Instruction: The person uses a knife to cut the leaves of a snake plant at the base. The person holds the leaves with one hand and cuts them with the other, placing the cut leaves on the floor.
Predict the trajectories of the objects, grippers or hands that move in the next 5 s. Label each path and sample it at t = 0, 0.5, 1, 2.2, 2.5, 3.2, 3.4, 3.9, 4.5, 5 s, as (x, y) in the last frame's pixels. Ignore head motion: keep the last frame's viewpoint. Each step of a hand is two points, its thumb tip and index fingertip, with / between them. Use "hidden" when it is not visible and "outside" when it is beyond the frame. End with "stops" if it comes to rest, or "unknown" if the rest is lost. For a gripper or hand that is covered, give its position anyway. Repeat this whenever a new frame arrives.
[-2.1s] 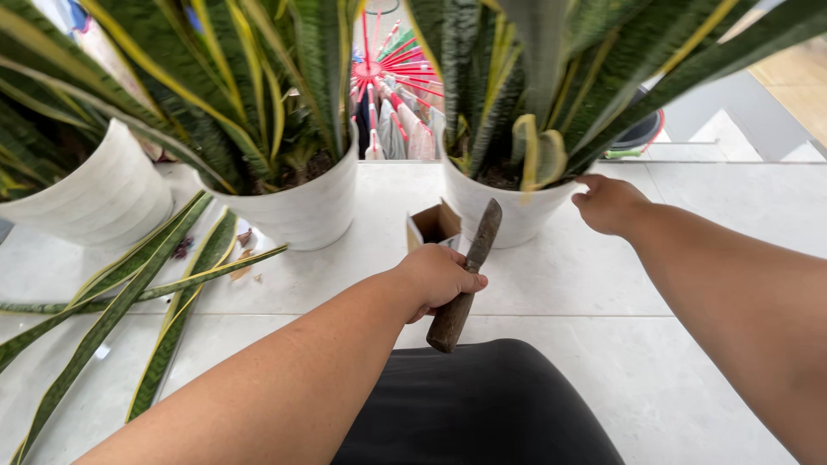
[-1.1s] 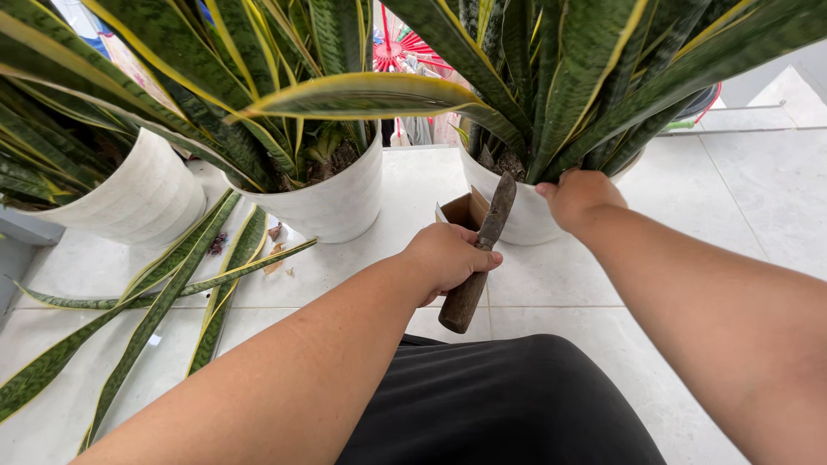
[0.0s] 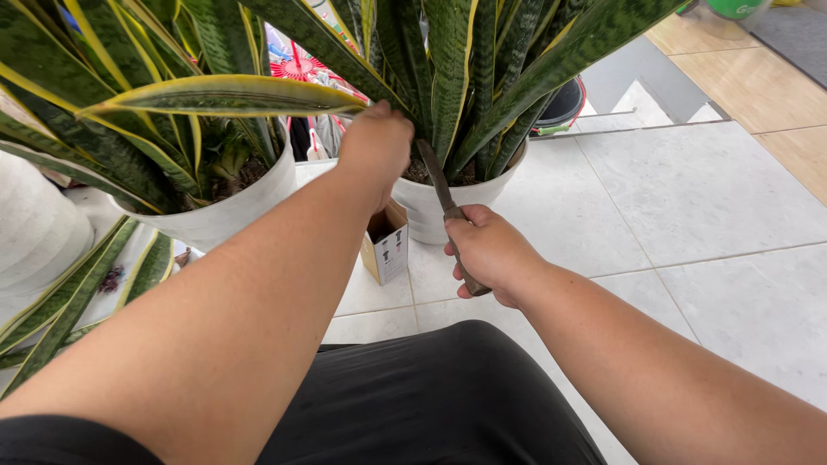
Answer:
knife with wooden handle: (454, 217) (455, 199) (452, 195) (429, 181) (426, 187) (415, 189) (393, 236) (256, 317) (297, 299) (444, 240)
long dark green leaf: (304, 32) (348, 20) (236, 43) (143, 98) (153, 107) outside outside outside (99, 268) (99, 268)
left hand: (407, 123)/(407, 115) (417, 78)/(375, 74) (403, 117)/(392, 119) (400, 155)/(392, 155) (402, 158)/(391, 155) (372, 168)/(361, 161) (243, 186)/(235, 189) (108, 302)/(124, 302) (256, 222)/(244, 211) (436, 116)/(408, 103)
right hand: (448, 227)/(446, 224) (455, 215)/(461, 187) (451, 204)/(458, 177) (427, 187)/(433, 163) (424, 206)/(438, 176) (403, 205)/(416, 193) (381, 249)/(394, 233) (254, 336)/(261, 316) (287, 312)/(296, 300) (437, 254)/(447, 236)

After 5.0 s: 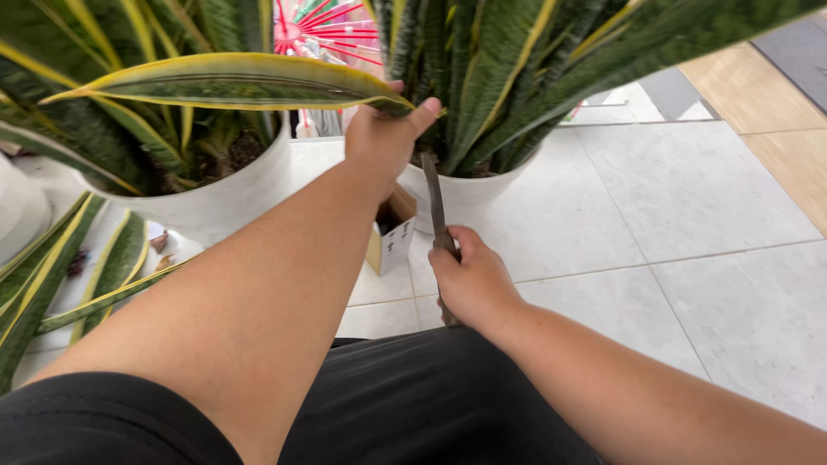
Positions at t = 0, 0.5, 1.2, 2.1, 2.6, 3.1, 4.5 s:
knife with wooden handle: (441, 235) (452, 216) (428, 180) (427, 177) (435, 182) (376, 225) (469, 254)
curved yellow-edged leaf: (246, 81) (234, 119) (213, 139) (256, 177) (217, 166) (83, 294) (14, 300)
left hand: (434, 102)/(401, 87) (384, 115)/(366, 113) (377, 134)/(375, 141) (390, 144)/(386, 150) (410, 135)/(401, 141) (198, 185)/(223, 193) (387, 159)/(383, 160)
right hand: (434, 251)/(442, 231) (446, 231)/(457, 200) (424, 177)/(421, 185) (420, 171)/(416, 186) (425, 165)/(423, 177) (367, 222)/(372, 210) (457, 253)/(457, 261)

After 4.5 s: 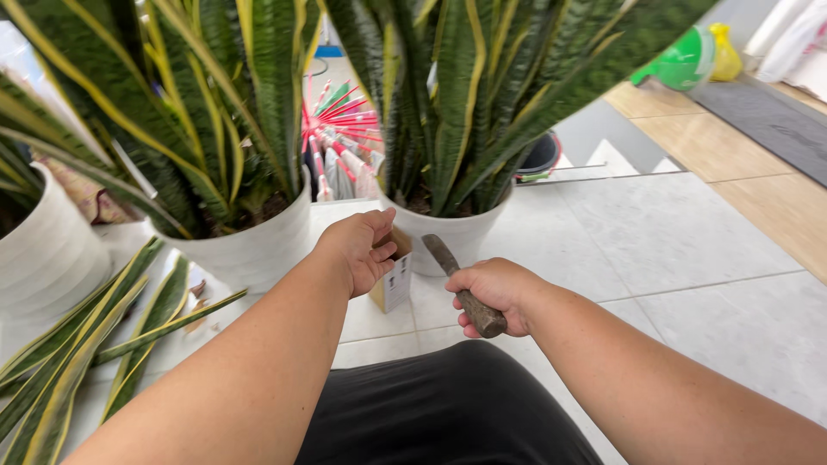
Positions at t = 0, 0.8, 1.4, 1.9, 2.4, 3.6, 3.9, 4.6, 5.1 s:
knife with wooden handle: (461, 284) (484, 220) (516, 257) (515, 239) (505, 224) (536, 267) (530, 271) (486, 251) (450, 249)
snake plant in white pot: (446, 196) (446, 196) (446, 196) (446, 196) (443, 223) (465, 218) (475, 211) stops
broad mottled green leaf: (594, 75) (594, 75) (594, 75) (594, 75) (594, 75) (594, 75) (552, 117) (473, 104) (449, 112)
left hand: (393, 212)/(391, 215) (458, 189)/(428, 173) (459, 202)/(426, 188) (429, 224)/(392, 224) (416, 235)/(412, 242) (463, 235)/(445, 255) (497, 186)/(470, 173) (468, 171)/(447, 173) (459, 179)/(444, 177)
right hand: (451, 283)/(453, 291) (466, 232)/(469, 224) (496, 257)/(501, 261) (500, 234)/(501, 243) (496, 214)/(493, 228) (520, 265)/(523, 272) (516, 280)/(522, 274) (484, 248)/(473, 259) (445, 243)/(440, 254)

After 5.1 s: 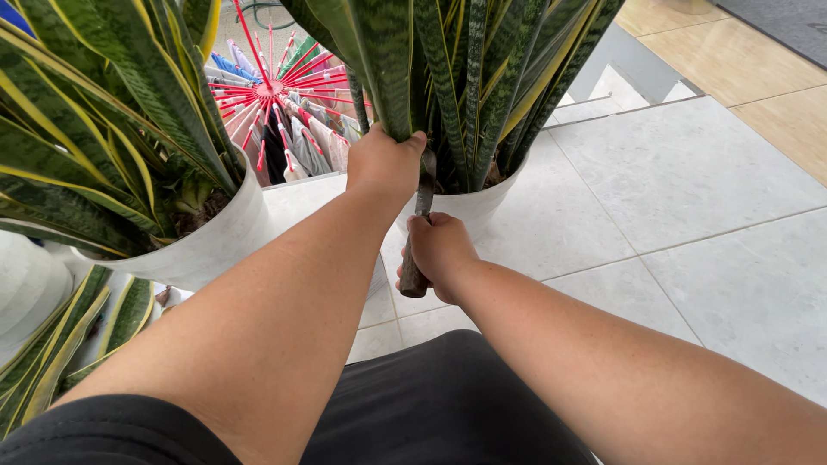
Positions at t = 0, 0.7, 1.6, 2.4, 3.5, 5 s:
knife with wooden handle: (420, 222) (413, 221) (393, 217) (224, 361) (286, 293) (543, 169)
broad mottled green leaf: (381, 45) (89, 98) (52, 220) outside outside hidden
left hand: (420, 135)/(404, 135) (381, 156)/(379, 168) (375, 170)/(373, 175) (73, 362)/(116, 356) (255, 268)/(262, 277) (566, 83)/outside
right hand: (411, 217)/(409, 228) (402, 217)/(400, 224) (360, 221)/(344, 240) (204, 370)/(222, 375) (291, 316)/(303, 290) (551, 179)/(545, 178)

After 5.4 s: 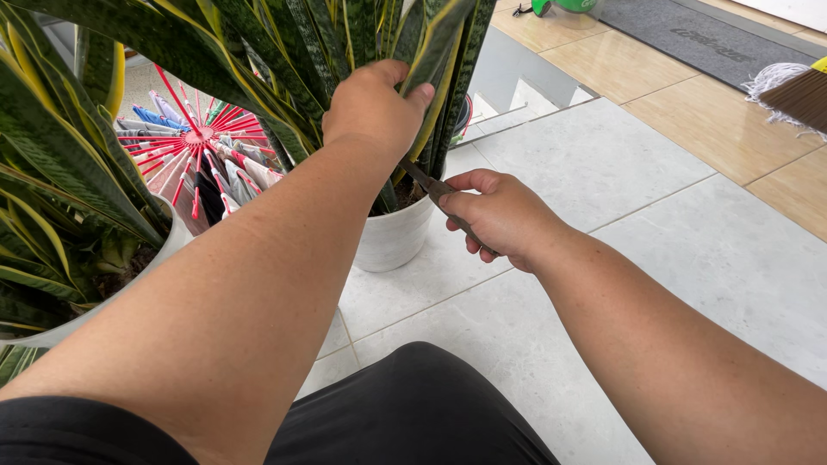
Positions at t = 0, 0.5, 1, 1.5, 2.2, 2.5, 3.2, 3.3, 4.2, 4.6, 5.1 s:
knife with wooden handle: (442, 195) (450, 188) (431, 186) (424, 194) (416, 191) (405, 193) (403, 192) (387, 215) (120, 418) (136, 400) (309, 281)
slender yellow-edged leaf: (437, 45) (352, 24) (408, 41) (395, 52) (356, 54) (353, 54) (76, 166) (60, 250) outside outside outside
left hand: (423, 87)/(405, 74) (361, 62)/(346, 70) (405, 92)/(382, 90) (398, 80)/(374, 99) (379, 85)/(365, 99) (387, 89)/(370, 101) (289, 134)/(309, 154) (233, 161)/(265, 171) outside (19, 386)/(44, 393) (251, 277)/(256, 281)
right hand: (445, 201)/(444, 195) (455, 194)/(453, 194) (442, 184)/(427, 182) (437, 190)/(426, 208) (426, 179)/(414, 203) (413, 172)/(403, 199) (387, 206)/(391, 217) (352, 244)/(365, 238) (115, 448)/(145, 433) (131, 422)/(158, 414) (325, 312)/(326, 286)

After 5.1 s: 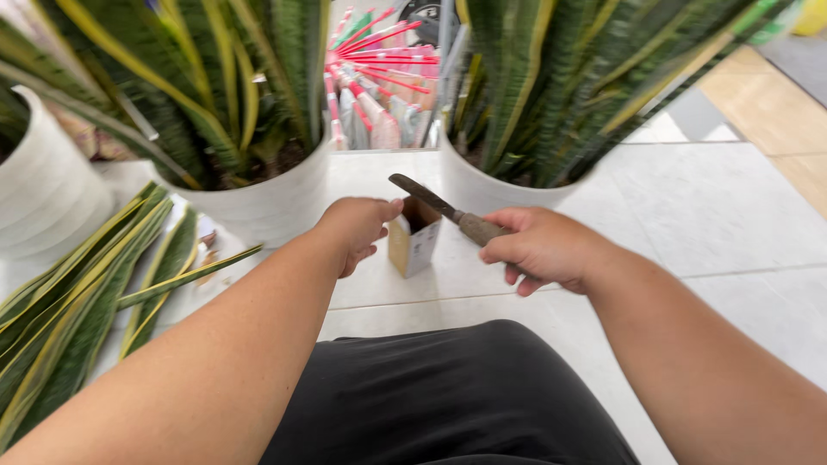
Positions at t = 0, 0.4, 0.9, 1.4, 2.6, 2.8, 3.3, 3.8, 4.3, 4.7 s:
knife with wooden handle: (465, 222) (634, 176) (577, 174) (571, 180) (555, 173) (552, 176) (617, 183) (545, 183) (529, 187) (530, 189)
left hand: (402, 202)/(389, 209) (528, 194)/(508, 172) (515, 228)/(512, 187) (516, 246)/(520, 179) (519, 249)/(517, 175) (519, 248)/(517, 174) (492, 234)/(498, 181) (486, 238)/(493, 174) stops
right hand: (480, 254)/(471, 233) (648, 193)/(649, 177) (595, 180)/(587, 178) (570, 185)/(573, 182) (571, 185)/(570, 191) (560, 186)/(563, 191) (634, 183)/(646, 177) (546, 186)/(552, 186) (536, 185)/(542, 193) (539, 187)/(540, 196)

